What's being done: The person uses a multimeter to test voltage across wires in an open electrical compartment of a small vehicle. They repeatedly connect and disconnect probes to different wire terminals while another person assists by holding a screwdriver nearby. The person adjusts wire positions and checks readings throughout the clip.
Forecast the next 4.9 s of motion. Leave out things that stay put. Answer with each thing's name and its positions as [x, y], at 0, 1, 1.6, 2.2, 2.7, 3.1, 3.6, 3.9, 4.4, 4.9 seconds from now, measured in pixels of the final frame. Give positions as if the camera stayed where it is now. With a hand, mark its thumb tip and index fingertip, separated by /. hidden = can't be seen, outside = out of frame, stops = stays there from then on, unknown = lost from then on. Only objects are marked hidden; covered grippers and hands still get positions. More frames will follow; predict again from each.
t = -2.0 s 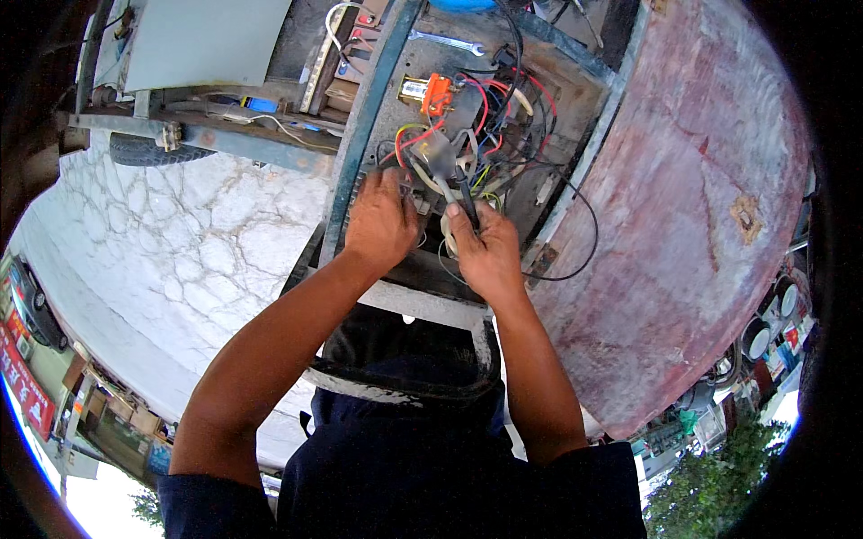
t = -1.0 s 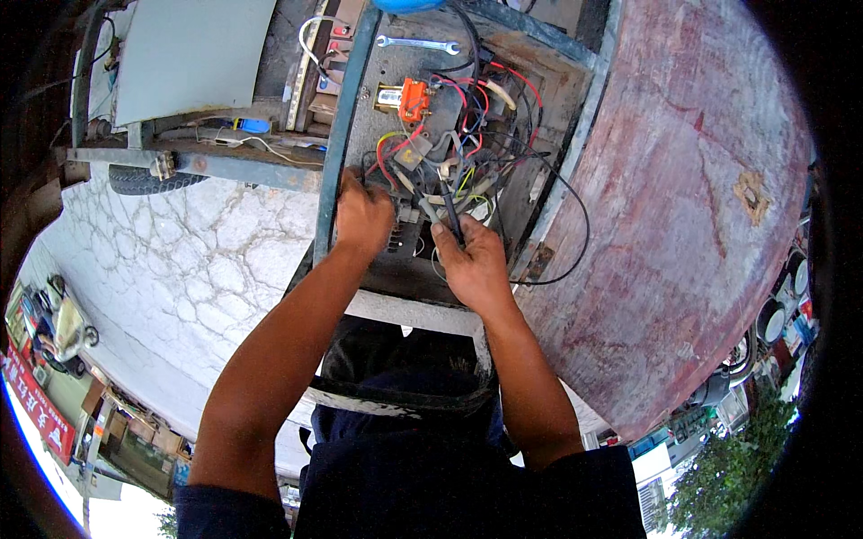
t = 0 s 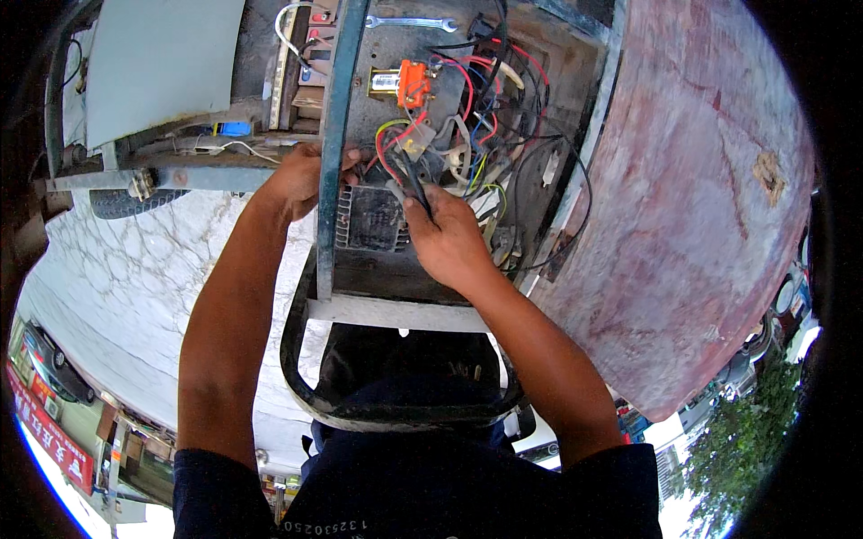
black multimeter probe: [418, 189] [393, 181] [397, 178] [389, 177] [388, 181] [384, 201] [390, 179] stops
gray multimeter probe: [398, 193] [379, 186] [382, 184] [379, 182] [381, 187] [381, 215] [378, 184] stops
left hand: [362, 153]/[359, 160] [358, 164]/[360, 159] [359, 170]/[360, 165] [361, 169]/[360, 168] [361, 166]/[361, 161] [357, 154]/[358, 158] [357, 154]/[357, 160] [361, 166]/[358, 164] stops
right hand: [410, 200]/[416, 203] [389, 199]/[390, 187] [390, 192]/[387, 181] [385, 191]/[385, 187] [388, 195]/[389, 183] [385, 216]/[385, 199] [382, 192]/[386, 185] stops

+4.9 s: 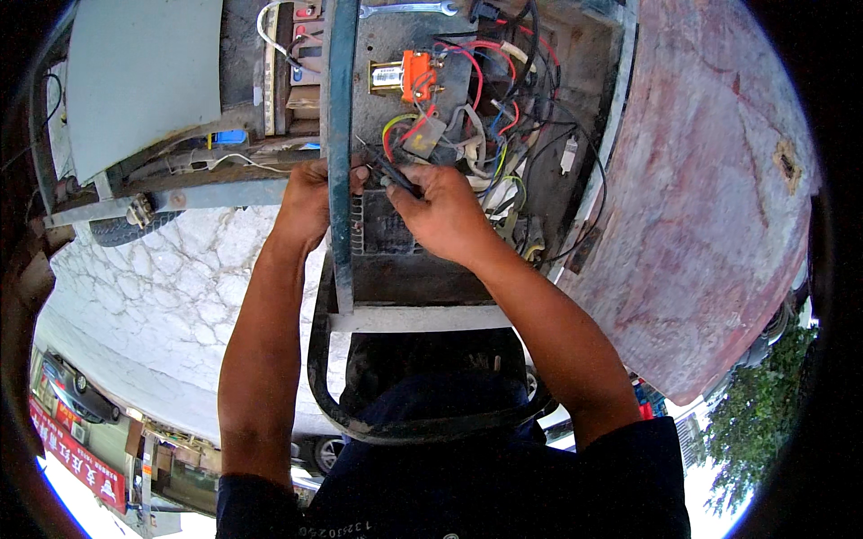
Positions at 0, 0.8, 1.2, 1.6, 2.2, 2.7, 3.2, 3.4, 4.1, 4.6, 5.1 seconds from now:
black multimeter probe: [396, 175] [396, 165] [396, 161] [394, 169] [394, 158] [396, 159] [397, 163] [401, 161] [390, 167] [386, 180] [430, 206]
gray multimeter probe: [386, 183] [381, 186] [380, 180] [378, 181] [379, 178] [380, 177] [379, 178] [376, 186] [376, 180] [385, 197] [397, 220]
left hand: [365, 171]/[364, 177] [364, 171]/[364, 167] [364, 173]/[365, 170] [364, 172]/[364, 171] [364, 169]/[365, 173] [365, 169]/[366, 176] [366, 169]/[368, 175] [364, 172]/[364, 177] [365, 170]/[367, 175] [365, 169]/[365, 179] [340, 174]/[347, 159]
right hand: [392, 193]/[394, 188] [380, 195]/[375, 198] [381, 182]/[380, 191] [380, 183]/[381, 186] [383, 183]/[377, 184] [384, 186]/[384, 187] [384, 183]/[384, 177] [386, 189]/[387, 178] [384, 180]/[383, 184] [382, 187]/[384, 174] [447, 228]/[451, 198]

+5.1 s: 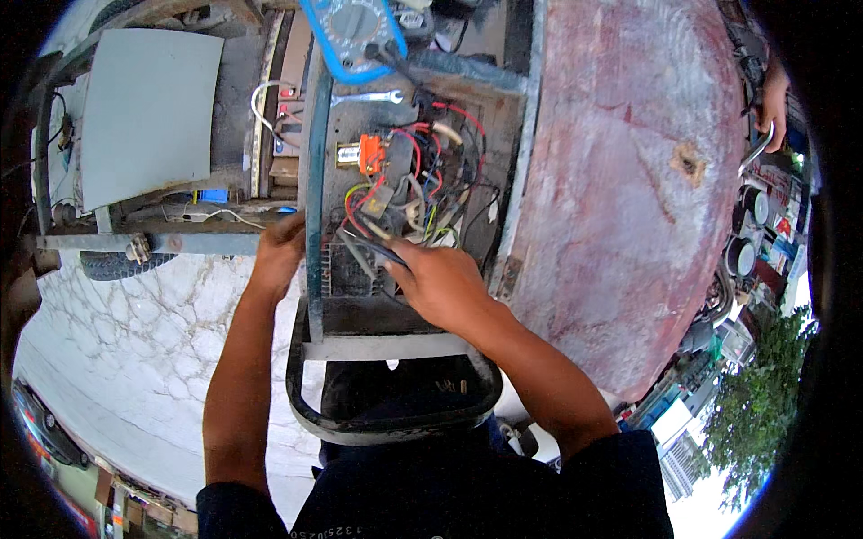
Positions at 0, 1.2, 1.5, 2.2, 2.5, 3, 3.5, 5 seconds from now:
black multimeter probe: [380, 251] [415, 152] [410, 151] [409, 153] [411, 156] [453, 170] [460, 145] [469, 147]
small connector with red and blue wires: hidden hidden hidden hidden hidden [407, 173] [426, 169] [426, 181]
left hand: [313, 229]/[318, 218] [334, 173]/[311, 163] [331, 174]/[308, 163] [332, 177]/[309, 165] [334, 182]/[311, 168] [324, 180]/[296, 158] [431, 179]/[431, 169] [437, 182]/[431, 173]
right hand: [393, 265]/[396, 244] [416, 158]/[414, 143] [408, 154]/[407, 143] [404, 157]/[402, 141] [403, 158]/[401, 142] [454, 167]/[448, 158] [466, 142]/[463, 136] [472, 147]/[469, 137]

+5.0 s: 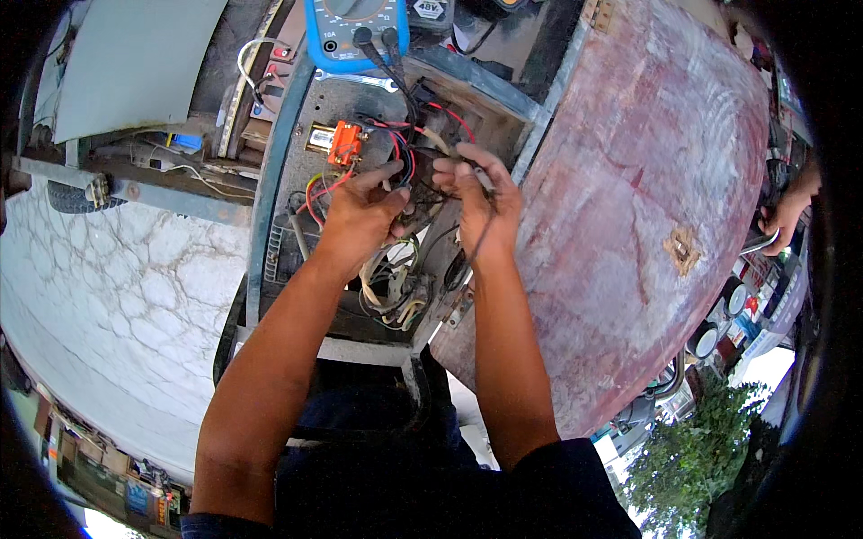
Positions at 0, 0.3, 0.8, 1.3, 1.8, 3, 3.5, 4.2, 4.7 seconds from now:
black multimeter probe: [456, 163] [460, 204] [451, 201] [447, 205] [440, 203] [450, 201] [443, 199] stops
left hand: [410, 192]/[407, 178] [400, 197]/[399, 187] [389, 196]/[394, 196] [391, 199]/[396, 200] [388, 199]/[394, 201] [378, 191]/[388, 194] [384, 197]/[391, 196] stops
right hand: [458, 165]/[459, 152] [486, 208]/[473, 196] [460, 204]/[454, 192] [455, 208]/[449, 198] [453, 205]/[447, 195] [460, 203]/[454, 193] [454, 202]/[447, 190] stops

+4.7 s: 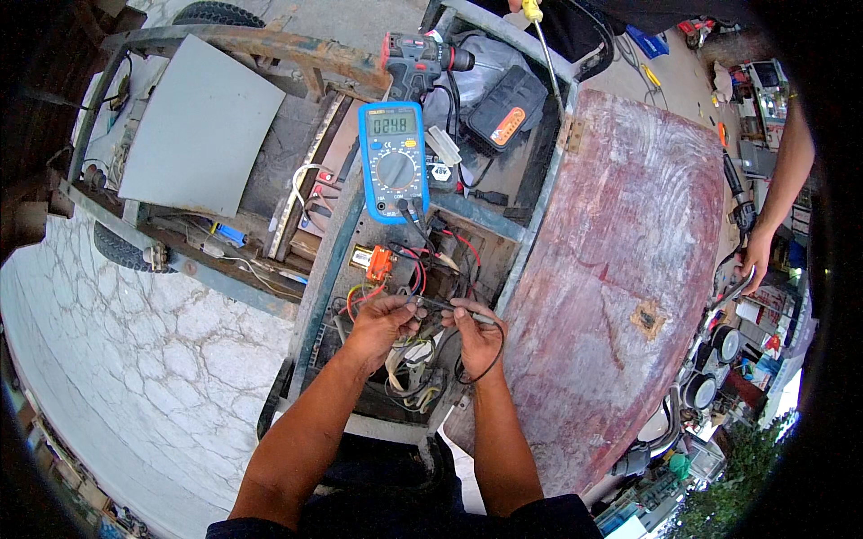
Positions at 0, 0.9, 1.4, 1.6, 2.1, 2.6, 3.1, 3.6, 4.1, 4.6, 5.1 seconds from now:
black multimeter probe: [452, 309] [453, 306] [450, 307] [449, 304] [448, 304] [471, 329] [443, 300] [453, 290] [451, 294] [460, 318] [449, 319]
left hand: [413, 305]/[418, 305] [412, 305]/[417, 305] [409, 305]/[413, 305] [406, 304]/[411, 304] [400, 300]/[413, 296] [401, 304]/[410, 301] [406, 307]/[410, 300] [392, 296]/[395, 292] [421, 314]/[416, 306] [407, 312]/[408, 305] [404, 308]/[407, 307]
right hand: [459, 309]/[455, 301] [459, 307]/[454, 300] [457, 308]/[452, 300] [456, 306]/[452, 298] [455, 306]/[452, 297] [501, 306]/[481, 305] [420, 294]/[417, 304] [430, 293]/[430, 296] [428, 291]/[427, 296] [490, 309]/[464, 309] [461, 320]/[455, 311]

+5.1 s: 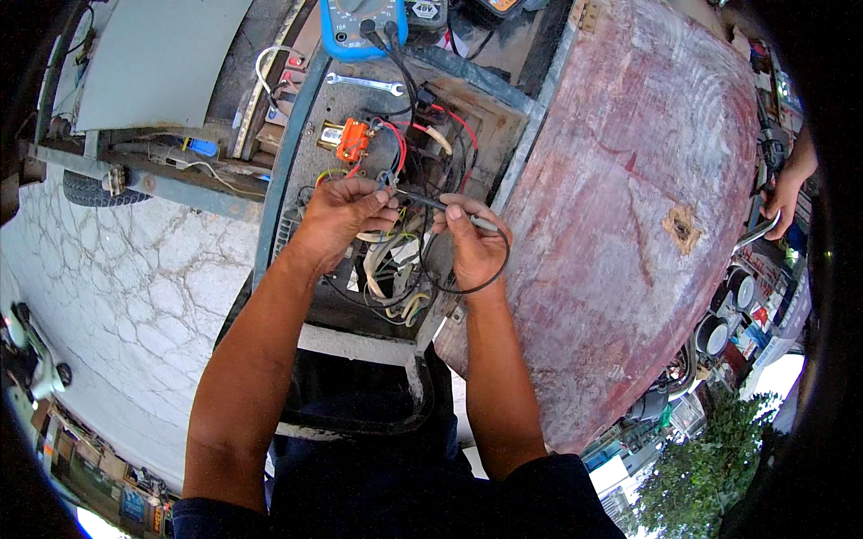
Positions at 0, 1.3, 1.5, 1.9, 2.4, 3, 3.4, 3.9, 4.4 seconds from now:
right hand: [455, 206]/[447, 197] [442, 208]/[436, 199] [440, 209]/[435, 199] [438, 210]/[432, 200] stops

